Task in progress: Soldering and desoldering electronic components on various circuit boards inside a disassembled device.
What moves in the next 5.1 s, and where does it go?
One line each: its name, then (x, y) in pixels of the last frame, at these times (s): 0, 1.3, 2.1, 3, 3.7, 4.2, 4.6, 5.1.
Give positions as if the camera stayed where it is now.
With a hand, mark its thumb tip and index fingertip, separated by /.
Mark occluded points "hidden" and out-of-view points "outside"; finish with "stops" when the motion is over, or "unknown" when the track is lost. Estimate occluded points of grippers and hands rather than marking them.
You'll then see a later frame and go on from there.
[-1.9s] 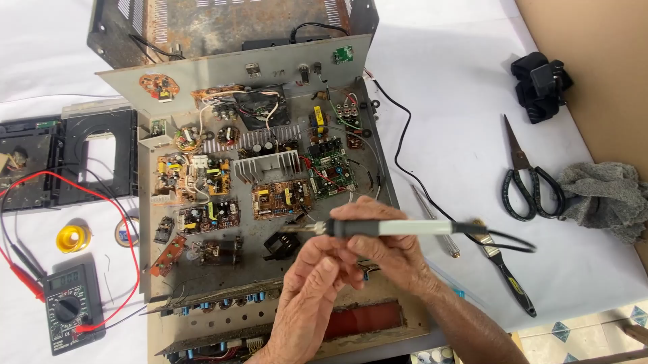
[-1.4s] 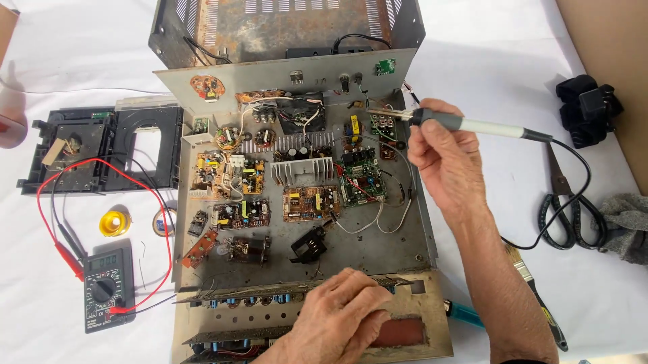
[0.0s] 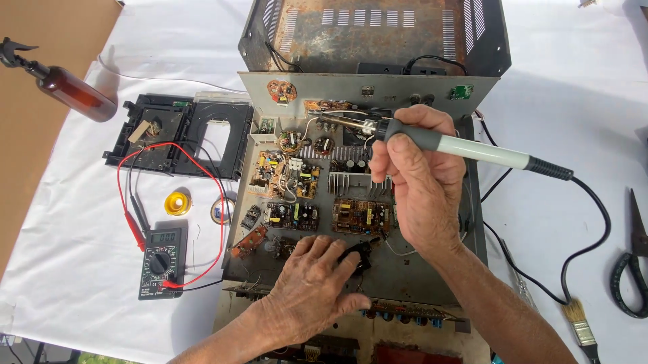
white and grey soldering iron: (441, 143) (383, 158) (289, 145) (290, 144) (287, 154) (285, 155) (284, 156) (291, 150)
left hand: (370, 301)/(357, 256) (362, 314)/(362, 273) stops
right hand: (398, 141)/(399, 118) (351, 164)/(351, 157) (278, 158)/(272, 145) (278, 155)/(273, 147) (278, 168)/(271, 151) (277, 167)/(271, 154) (280, 169)/(273, 157) (281, 161)/(275, 150)

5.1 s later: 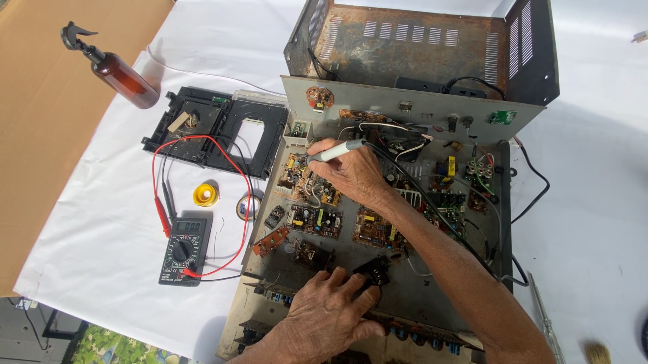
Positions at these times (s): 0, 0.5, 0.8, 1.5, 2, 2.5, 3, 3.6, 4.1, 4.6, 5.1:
white and grey soldering iron: (324, 156) (322, 165) stops
left hand: (379, 328)/(380, 288) (379, 327)/(380, 290) (378, 327)/(379, 289) (378, 328)/(380, 290) (380, 330)/(379, 290) (379, 329)/(380, 290) (380, 332)/(378, 287) (281, 200)/(285, 189) (280, 191)/(285, 187) stops
right hand: (314, 165)/(309, 153) (311, 174)/(309, 166) stops

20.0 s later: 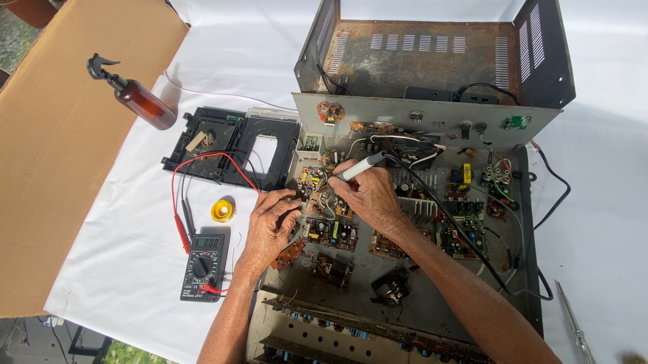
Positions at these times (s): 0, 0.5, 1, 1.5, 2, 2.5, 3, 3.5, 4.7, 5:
white and grey soldering iron: (347, 175) (348, 174) (344, 178) (345, 178) (340, 180) (337, 185) (343, 176) stops
right hand: (332, 180)/(335, 173) (336, 179)/(336, 173) (332, 181)/(334, 176) (333, 182)/(335, 176) (330, 189)/(330, 179) (328, 193)/(330, 187) (330, 183)/(333, 176) stops

